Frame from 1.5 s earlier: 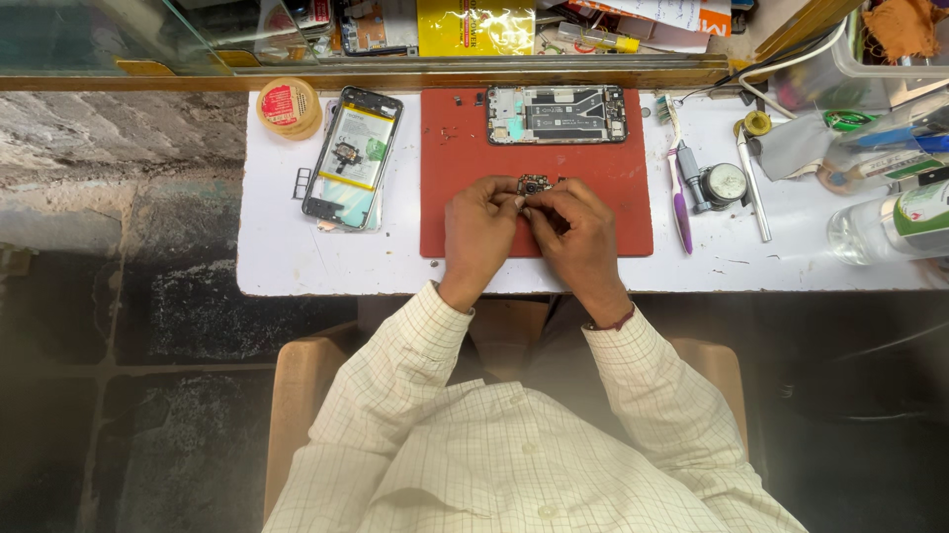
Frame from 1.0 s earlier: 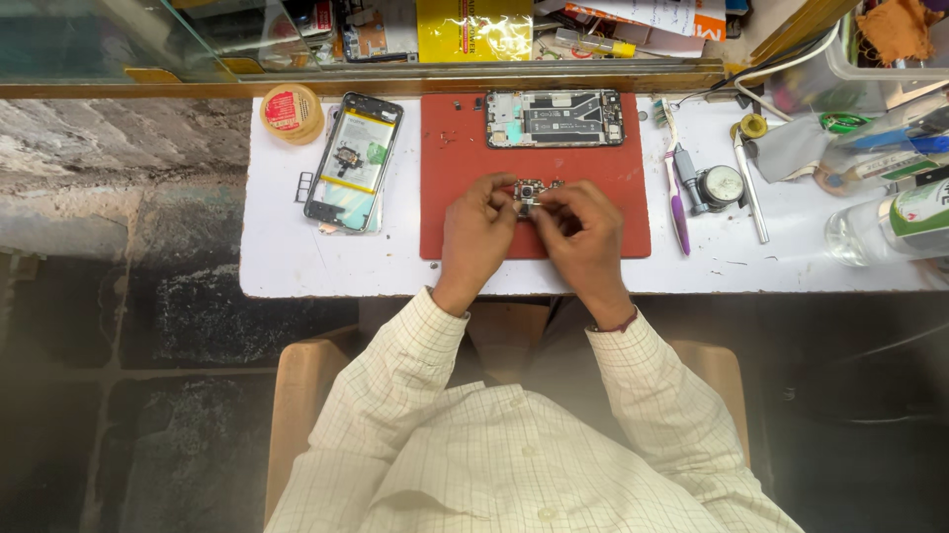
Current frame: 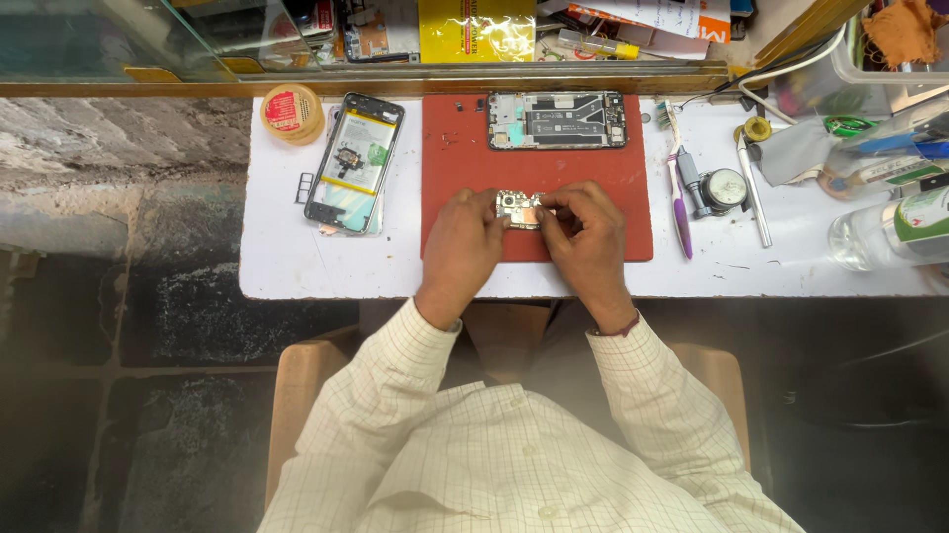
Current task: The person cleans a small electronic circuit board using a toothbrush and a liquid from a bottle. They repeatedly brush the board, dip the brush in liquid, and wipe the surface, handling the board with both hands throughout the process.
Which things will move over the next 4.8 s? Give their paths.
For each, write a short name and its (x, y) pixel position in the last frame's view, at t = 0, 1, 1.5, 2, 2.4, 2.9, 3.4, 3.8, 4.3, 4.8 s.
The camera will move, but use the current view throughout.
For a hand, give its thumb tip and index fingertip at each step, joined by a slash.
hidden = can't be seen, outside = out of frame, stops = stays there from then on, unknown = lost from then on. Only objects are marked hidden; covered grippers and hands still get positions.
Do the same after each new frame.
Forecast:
left hand: (503, 220)/(496, 193) (459, 97)/(455, 89) (459, 94)/(450, 98) (461, 87)/(451, 91) (459, 84)/(452, 89) (459, 84)/(452, 89) (461, 88)/(456, 88) stops
right hand: (541, 210)/(544, 202) (557, 193)/(554, 188) (558, 194)/(556, 188) (548, 204)/(549, 179) (536, 210)/(537, 178) (534, 211)/(544, 177) (533, 210)/(547, 173) (536, 212)/(549, 171) (536, 214)/(549, 171) (549, 205)/(564, 161)

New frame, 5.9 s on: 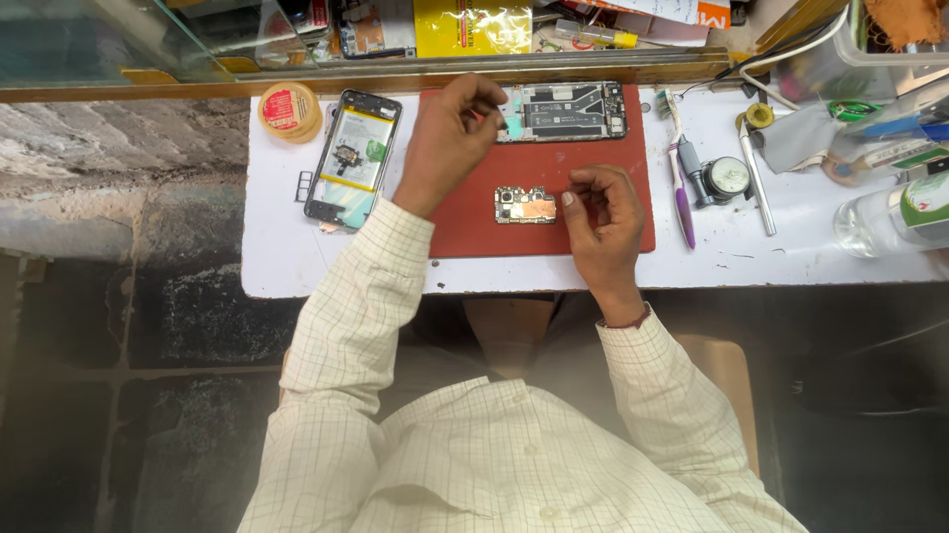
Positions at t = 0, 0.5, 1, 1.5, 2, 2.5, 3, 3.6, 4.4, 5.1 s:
purple and white toothbrush: (679, 179) (679, 179) (679, 179) (679, 179) (679, 179) (679, 179) (670, 166) (588, 212) (569, 211) (592, 219)
tiny black camera module: (497, 110) (537, 191) (557, 199) (571, 188) (579, 185) (577, 185) (528, 161) (521, 160) (523, 168) hidden
left hand: (496, 118)/(500, 103) (533, 199)/(532, 186) (529, 232)/(511, 183) (519, 228)/(512, 185) (563, 212)/(556, 194) (565, 193)/(569, 179) (519, 163)/(531, 162) (508, 165)/(520, 172) (514, 171)/(525, 179) (492, 177)/(497, 173)
right hand: (568, 193)/(574, 176) (541, 213)/(544, 198) (560, 200)/(561, 193) (575, 191)/(576, 183) (590, 183)/(588, 179) (588, 190)/(576, 191) (669, 194)/(689, 176) (609, 243)/(606, 218) (591, 244)/(586, 216) (613, 243)/(609, 221)

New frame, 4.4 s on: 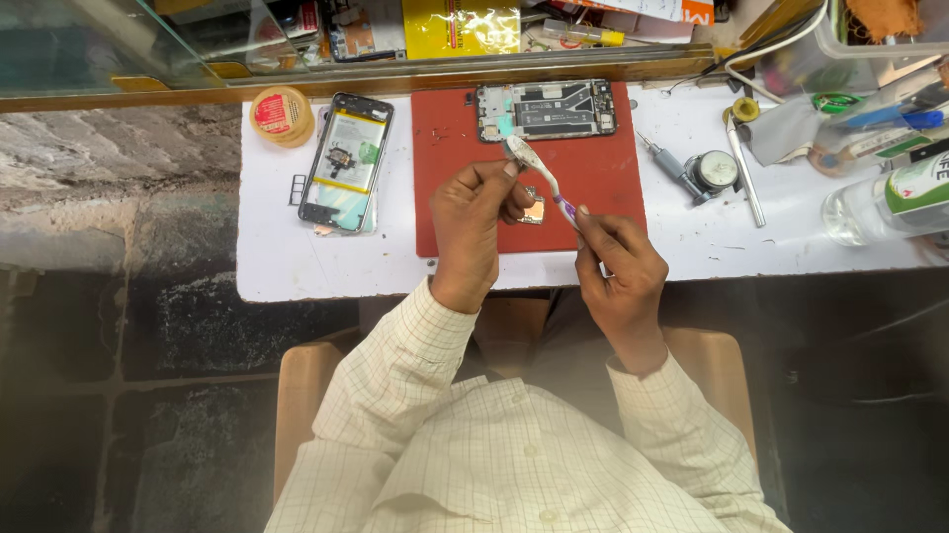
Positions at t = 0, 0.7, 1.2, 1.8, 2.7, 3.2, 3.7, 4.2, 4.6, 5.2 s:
small circuit board with copper shield: (528, 207) (528, 207) (516, 204) (518, 202) (515, 200) (517, 203) (530, 193) (522, 184) (527, 188) (534, 185)
purple and white toothbrush: (564, 204) (587, 212) (576, 213) (583, 213) (714, 147) stops
tiny black camera module: (517, 163) hidden hidden hidden hidden hidden hidden (559, 181) (546, 180) (548, 177)
left hand: (509, 166)/(520, 173) (488, 172)/(492, 168) (502, 229)/(501, 221) (502, 228)/(502, 219) (525, 221)/(543, 214) (521, 228)/(490, 187) (526, 187)/(519, 155) (523, 169)/(525, 143) (530, 184)/(525, 139) (529, 169)/(535, 171)
right hand: (586, 237)/(581, 209) (607, 236)/(603, 214) (611, 223)/(591, 205) (624, 221)/(609, 209) (532, 228)/(535, 208) (560, 199)/(560, 192) (561, 204)/(563, 195) (564, 187)/(565, 170) (553, 183)/(552, 172) (554, 179)/(554, 168)

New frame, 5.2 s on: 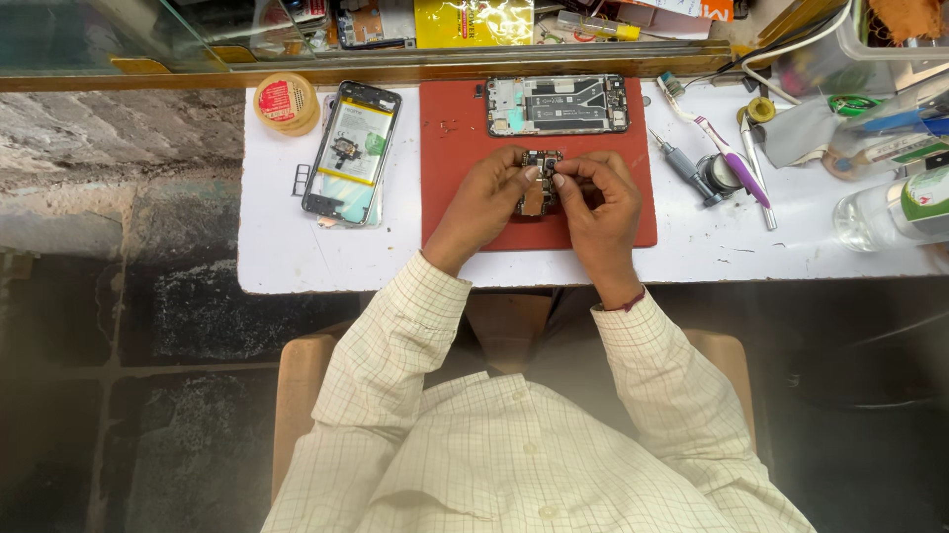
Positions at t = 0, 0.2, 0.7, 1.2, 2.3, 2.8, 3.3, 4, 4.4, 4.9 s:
small circuit board with copper shield: (538, 182) (537, 181) (533, 181) (535, 179) (531, 178) (534, 178) (521, 171) (484, 172) stops
small black camera module with connector tab: (479, 89) (479, 89) (479, 89) (479, 89) (479, 89) (479, 89) (479, 89) (479, 89) (469, 80) (518, 126)
left hand: (534, 166)/(540, 168) (532, 161)/(539, 170) (532, 179)/(541, 169) (531, 176)/(542, 162) (534, 178)/(531, 154) (535, 178)/(532, 148) (525, 170)/(517, 154) (482, 164)/(471, 153) (463, 155)/(463, 143) (464, 160)/(464, 150)
right hand: (559, 177)/(559, 165) (560, 176)/(559, 165) (555, 183)/(551, 170) (554, 183)/(550, 171) (548, 185)/(551, 174) (553, 183)/(558, 170) (531, 197)/(549, 165) (512, 109)/(511, 99) (470, 77)/(478, 77) (510, 85)/(513, 82)

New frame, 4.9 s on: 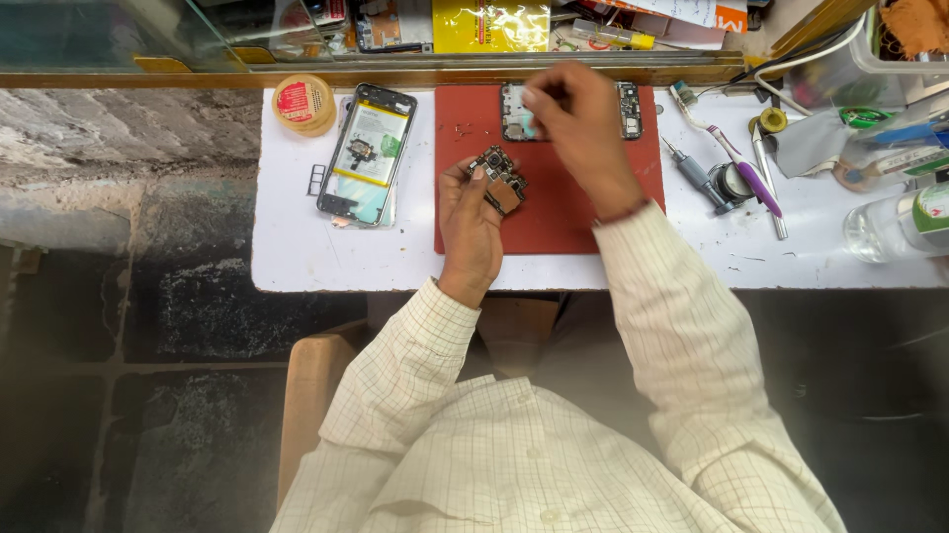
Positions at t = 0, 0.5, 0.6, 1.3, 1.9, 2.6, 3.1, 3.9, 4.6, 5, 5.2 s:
small circuit board with copper shield: (495, 179) (500, 181) (502, 181) (525, 181) (531, 172) (539, 171) (530, 165) (510, 177) stops
purple and white toothbrush: (735, 155) (735, 155) (735, 155) (735, 155) (735, 155) (735, 155) (735, 155) (735, 155) (730, 152) (768, 147) (642, 252)
small black camera module with connector tab: (533, 136) (588, 189) (584, 191) (578, 195) (613, 176) (579, 191) (572, 196) (566, 206) (561, 210) stops
left hand: (478, 169)/(478, 159) (479, 169)/(475, 160) (480, 170)/(476, 162) (505, 160)/(515, 158) (530, 184)/(526, 162) (537, 181)/(536, 173) (527, 173)/(519, 171) (577, 219)/(548, 224) (565, 214)/(558, 205) (553, 215)/(555, 211) (550, 228)/(558, 219)
right hand: (525, 96)/(528, 93) (594, 186)/(589, 179) (590, 188)/(586, 182) (584, 198)/(585, 184) (625, 181)/(616, 174) (587, 197)/(588, 184) (575, 200)/(577, 190) (694, 191)/(703, 177) (726, 167)/(734, 152) (761, 172)/(767, 172) (657, 275)/(659, 262)

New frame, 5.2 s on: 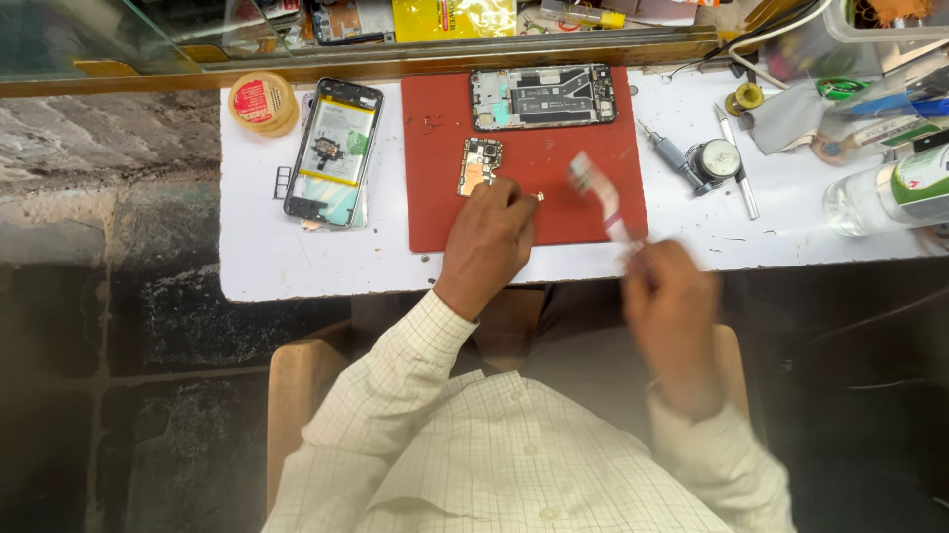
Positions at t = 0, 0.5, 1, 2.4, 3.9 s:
purple and white toothbrush: (618, 234) (571, 252) (573, 247) (765, 141) (757, 154)
small black camera module with connector tab: (537, 197) (537, 199) (539, 198) (540, 196) (556, 222)
left hand: (527, 214)/(534, 204) (526, 221)/(534, 209) (528, 215)/(533, 206) (532, 214)/(533, 199) (497, 185)/(461, 150)
right hand: (638, 256)/(639, 242) (584, 301)/(579, 257) (580, 290)/(575, 250) (770, 177)/(772, 151) (558, 226)/(563, 209)

